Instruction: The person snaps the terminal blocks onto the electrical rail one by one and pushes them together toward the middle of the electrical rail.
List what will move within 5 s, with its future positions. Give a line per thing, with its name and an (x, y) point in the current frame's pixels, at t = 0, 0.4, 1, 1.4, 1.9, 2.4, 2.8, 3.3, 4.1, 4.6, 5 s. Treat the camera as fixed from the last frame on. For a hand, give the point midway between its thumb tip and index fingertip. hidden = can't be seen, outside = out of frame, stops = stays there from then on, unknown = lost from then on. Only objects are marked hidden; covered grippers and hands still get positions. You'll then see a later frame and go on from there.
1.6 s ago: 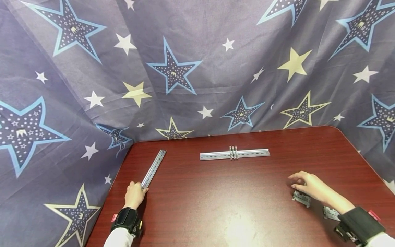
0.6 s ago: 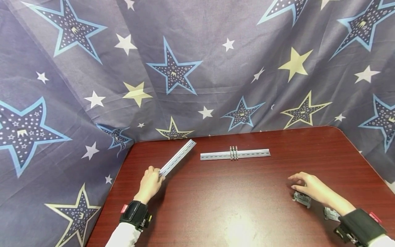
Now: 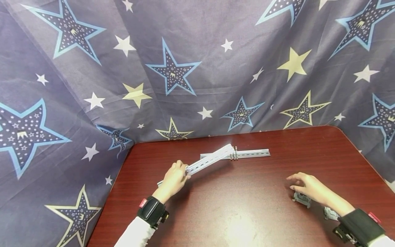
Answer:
slotted silver metal rail: (199, 165) (213, 172) (226, 182) (231, 186) (233, 191) (234, 192) (234, 192) (234, 192) (235, 191) (238, 186) (238, 184)
left hand: (182, 171) (195, 176) (208, 184) (212, 187) (214, 193) (214, 193) (204, 193) (197, 195) (198, 193) (201, 188) (202, 186)
right hand: (280, 183) (278, 183) (277, 184) (276, 184) (271, 185) (263, 185) (256, 189) (254, 190) (256, 189) (259, 185) (258, 183)

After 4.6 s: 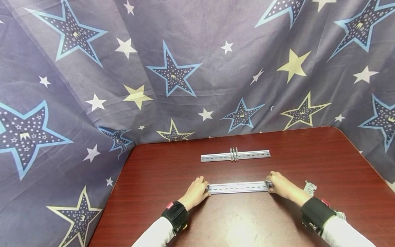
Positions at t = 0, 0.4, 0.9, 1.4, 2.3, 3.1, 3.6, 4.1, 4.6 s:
right hand: (259, 186) (259, 184) (258, 182) (258, 181) (260, 177) (287, 176) (301, 180) (302, 188) (299, 186)

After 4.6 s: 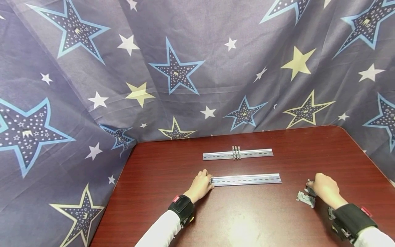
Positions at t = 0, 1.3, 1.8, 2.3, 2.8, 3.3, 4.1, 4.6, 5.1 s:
gray terminal block: (311, 188) (311, 183) (308, 183) (308, 184) (300, 179) (285, 176) (264, 174) (252, 176) (241, 179)
right hand: (303, 186) (303, 183) (300, 180) (298, 181) (291, 175) (277, 170) (256, 170) (245, 172) (234, 174)

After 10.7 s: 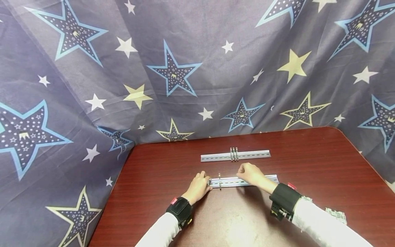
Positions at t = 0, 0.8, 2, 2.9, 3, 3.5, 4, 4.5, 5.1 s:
gray terminal block: (306, 199) (306, 199) (306, 199) (302, 199) (301, 198) (301, 198) (300, 199) (300, 200) (293, 195)
right hand: (231, 174) (255, 175) (284, 188) (289, 195) (289, 195) (290, 195) (289, 194) (290, 195) (285, 190)

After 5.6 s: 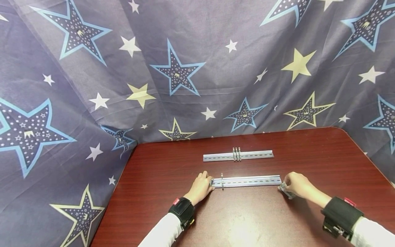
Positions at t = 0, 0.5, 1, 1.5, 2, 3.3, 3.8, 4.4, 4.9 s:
gray terminal block: (286, 191) (276, 185) (264, 181) (252, 179) (243, 179) (232, 181) stops
right hand: (277, 186) (267, 182) (255, 178) (245, 176) (237, 175) (227, 178) (226, 177) (225, 174) (224, 173)

